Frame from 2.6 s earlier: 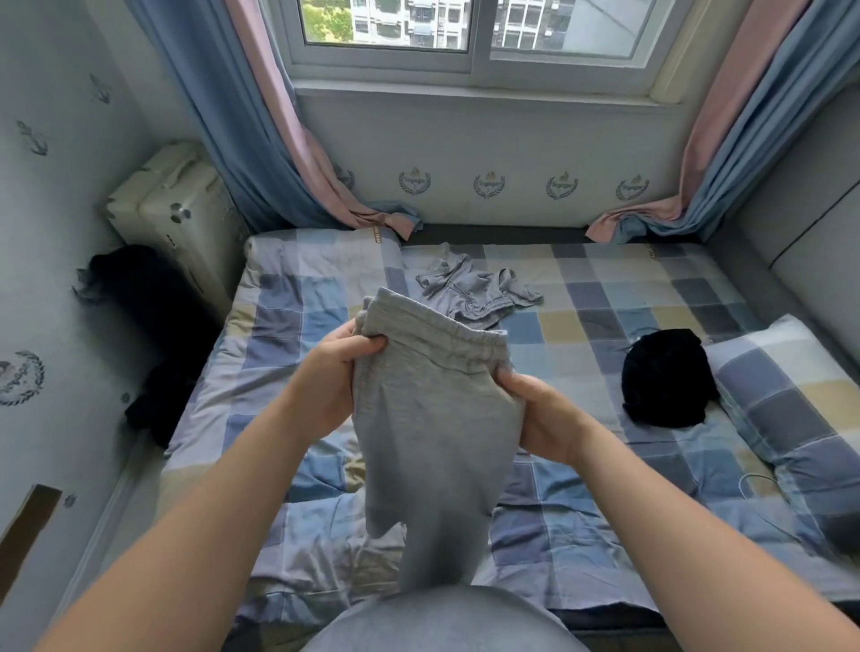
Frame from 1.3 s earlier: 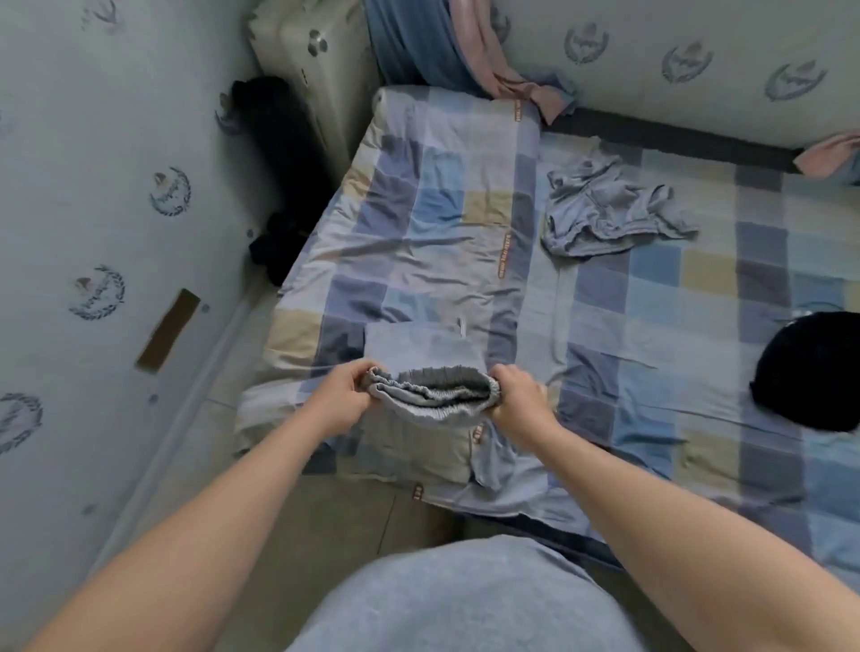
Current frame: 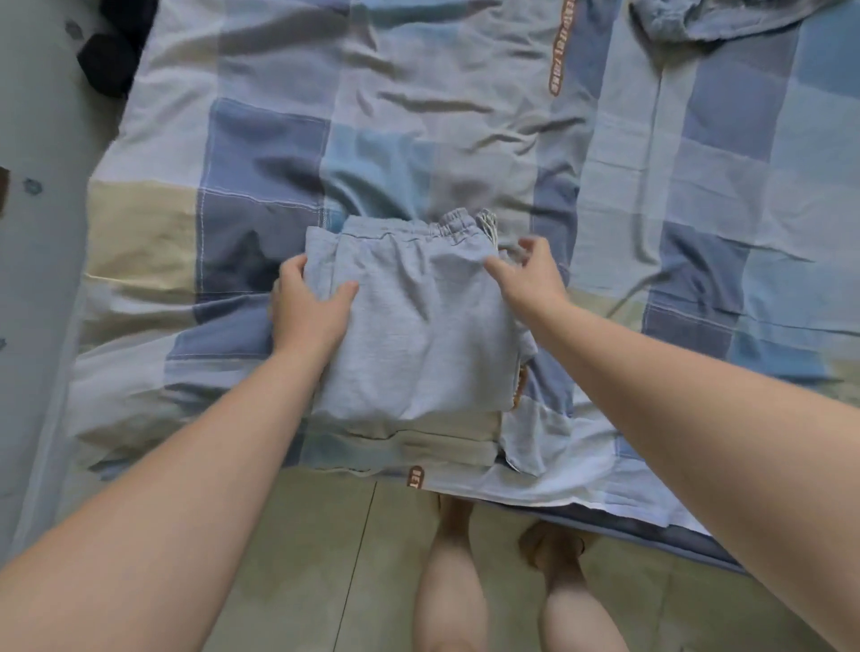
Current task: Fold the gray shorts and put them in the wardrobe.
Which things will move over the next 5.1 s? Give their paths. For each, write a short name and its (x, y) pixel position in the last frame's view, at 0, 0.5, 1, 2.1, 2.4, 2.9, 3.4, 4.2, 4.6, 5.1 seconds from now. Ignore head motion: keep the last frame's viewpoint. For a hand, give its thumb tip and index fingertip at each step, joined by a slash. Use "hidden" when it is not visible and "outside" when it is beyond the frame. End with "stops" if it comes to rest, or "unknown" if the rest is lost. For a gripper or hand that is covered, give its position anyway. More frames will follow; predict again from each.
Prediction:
gray shorts: (414, 320) (411, 316) (424, 364) outside hidden hidden hidden outside outside outside
left hand: (353, 281)/(308, 262) (369, 307)/(316, 300) (376, 350)/(345, 345) outside outside outside outside outside outside outside
right hand: (484, 255)/(516, 241) (474, 312)/(495, 318) (470, 358)/(475, 355) outside outside unknown

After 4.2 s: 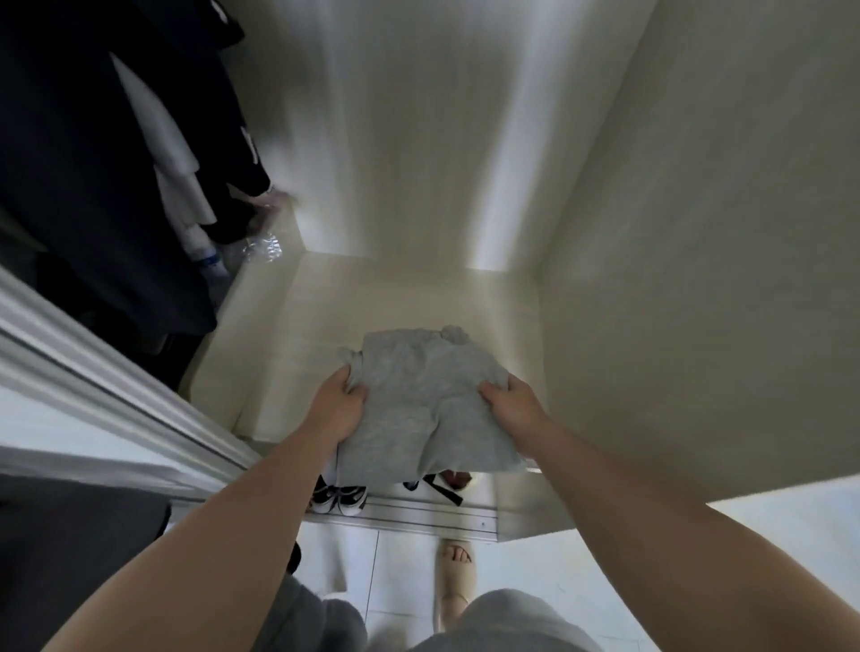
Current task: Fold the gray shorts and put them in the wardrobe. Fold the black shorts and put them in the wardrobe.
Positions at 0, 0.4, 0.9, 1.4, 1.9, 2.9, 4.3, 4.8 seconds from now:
gray shorts: (425, 406) (463, 359) (472, 374) (478, 355) (485, 302) (482, 300) hidden hidden
left hand: (364, 383)/(370, 373) (416, 343)/(420, 333) (444, 425)/(447, 394) (461, 405)/(462, 378) (470, 336)/(470, 311) (412, 434)/(402, 398) unknown
right hand: (480, 384)/(477, 377) (521, 365)/(526, 367) (489, 427)/(501, 396) (483, 403)/(500, 377) (490, 333)/(502, 314) (470, 436)/(482, 403) outside unknown

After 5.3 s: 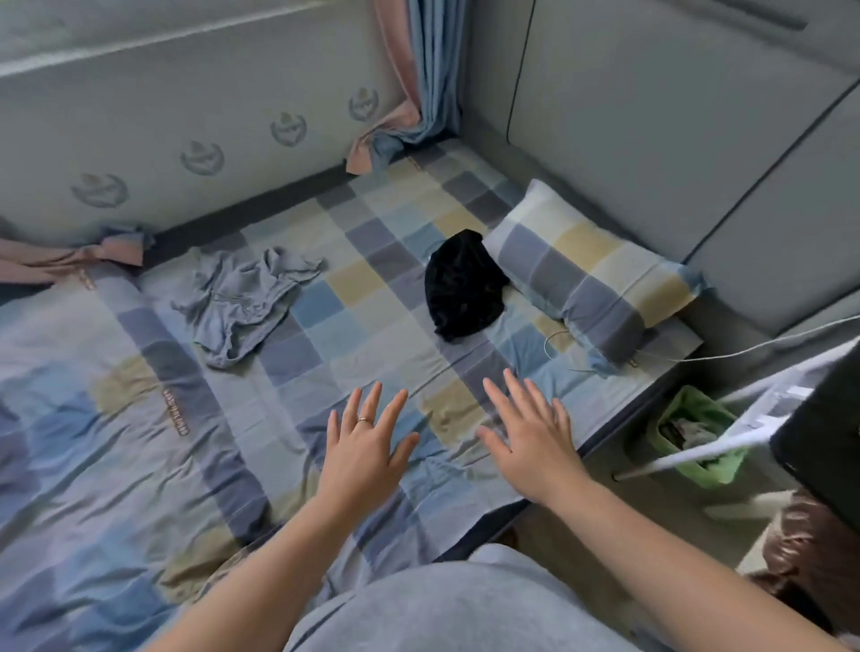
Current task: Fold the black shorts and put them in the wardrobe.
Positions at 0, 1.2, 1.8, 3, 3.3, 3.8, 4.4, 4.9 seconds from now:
black shorts: (464, 284) (464, 284) (465, 297) (469, 342) (482, 357) (559, 357) (496, 337) (334, 400)
left hand: (413, 430)/(401, 387) (448, 299)/(434, 286) (442, 268)/(436, 261) (473, 355)/(462, 360) (488, 389)/(488, 377) (533, 328)/(540, 325) (460, 260)/(479, 258) (293, 297)/(314, 306)
right hand: (482, 422)/(489, 375) (470, 311)/(477, 292) (464, 258)/(471, 254) (482, 315)/(492, 319) (510, 341)/(507, 337) (575, 327)/(574, 314) (538, 332)/(526, 313) (367, 351)/(395, 347)

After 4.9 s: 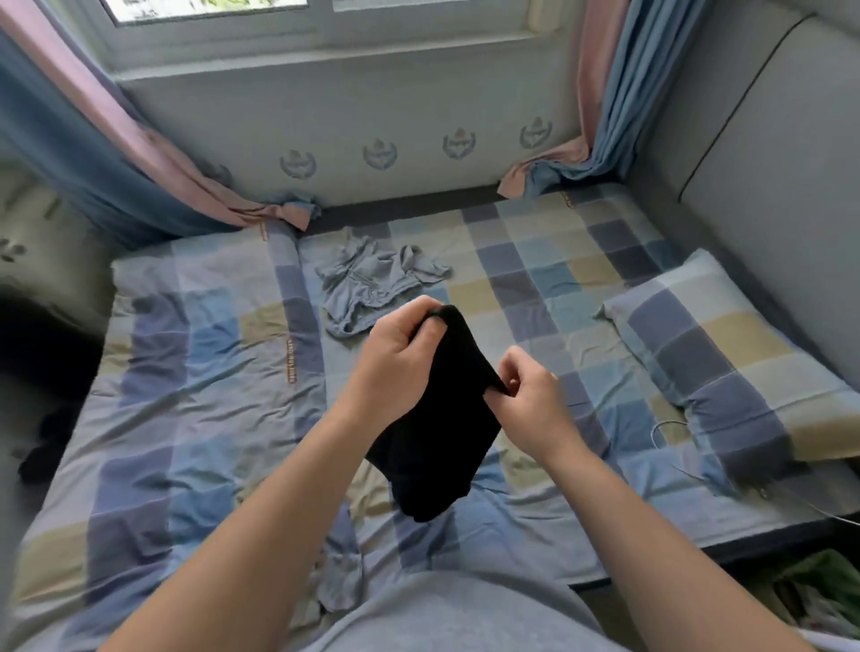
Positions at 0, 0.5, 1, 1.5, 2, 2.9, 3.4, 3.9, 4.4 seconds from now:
black shorts: (437, 419) (357, 490) (401, 484) (419, 483) (353, 500) (441, 507) (387, 504) (395, 517) (382, 492)
left hand: (438, 317)/(455, 333) (246, 356)/(271, 373) (337, 404)/(341, 400) (441, 476)/(433, 432) (362, 416)/(370, 418) (423, 485)/(419, 445) (366, 449)/(377, 455) (274, 474)/(299, 461) (270, 476)/(289, 468)
right hand: (480, 384)/(510, 391) (485, 456)/(481, 467) (459, 429)/(445, 430) (428, 369)/(425, 367) (393, 500)/(395, 429) (442, 398)/(422, 408) (447, 459)/(421, 449) (514, 425)/(487, 420) (502, 417)/(486, 415)

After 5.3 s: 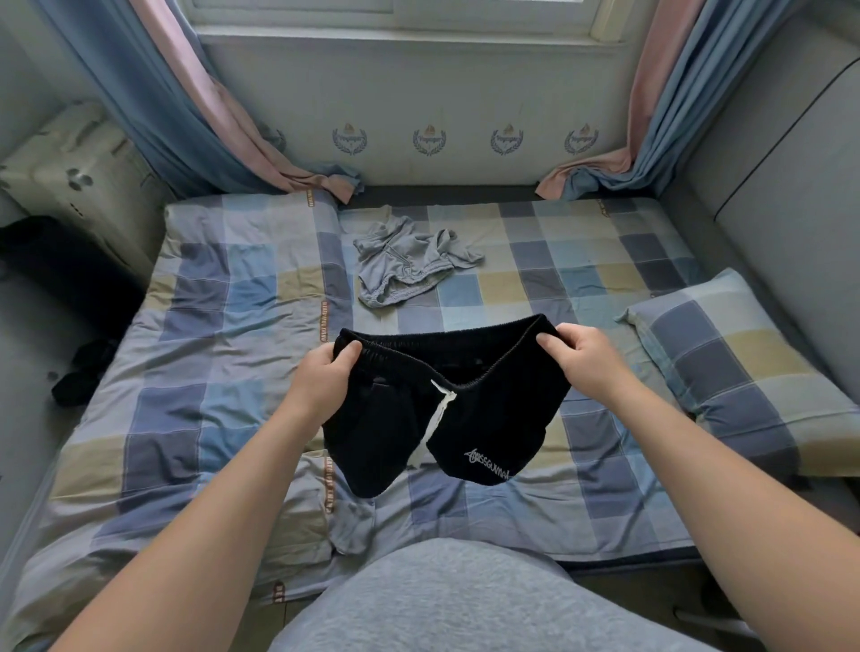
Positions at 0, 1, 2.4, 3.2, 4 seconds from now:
black shorts: (446, 410) (459, 386) (547, 348) (514, 521) (510, 501)
left hand: (355, 342)/(363, 366) (470, 378)/(463, 329) (503, 383)/(521, 365) (488, 607)/(496, 598) (478, 493)/(448, 479)
right hand: (539, 336)/(556, 361) (494, 352)/(464, 346) (578, 385)/(575, 368) (544, 610)/(549, 604) (552, 494)/(574, 483)

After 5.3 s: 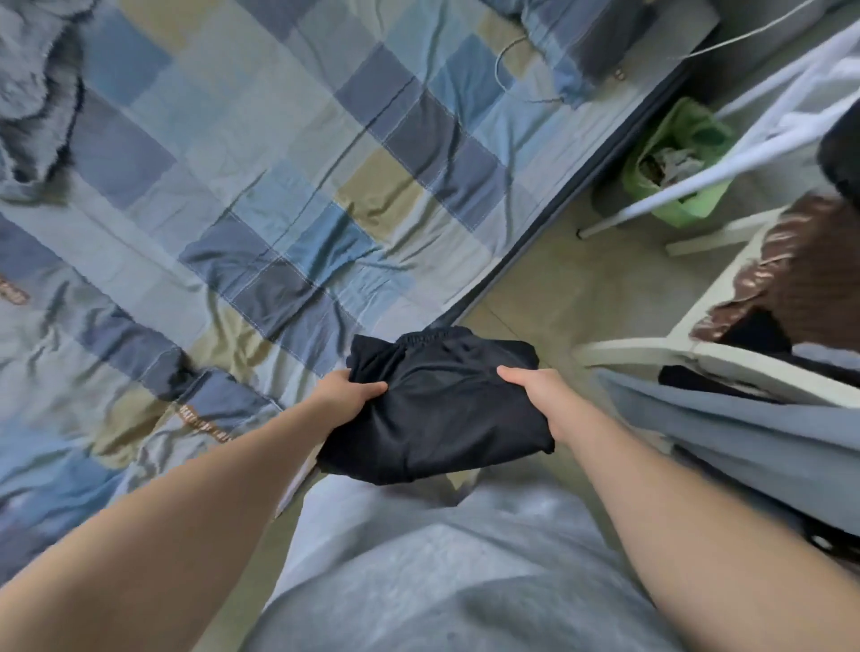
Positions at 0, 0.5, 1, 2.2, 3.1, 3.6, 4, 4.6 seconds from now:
black shorts: (441, 406) (597, 530) outside outside outside outside stops
left hand: (388, 383)/(374, 383) (588, 488)/(559, 469) outside outside outside outside outside outside
right hand: (492, 369)/(506, 379) (690, 578)/(670, 580) outside outside outside outside outside outside

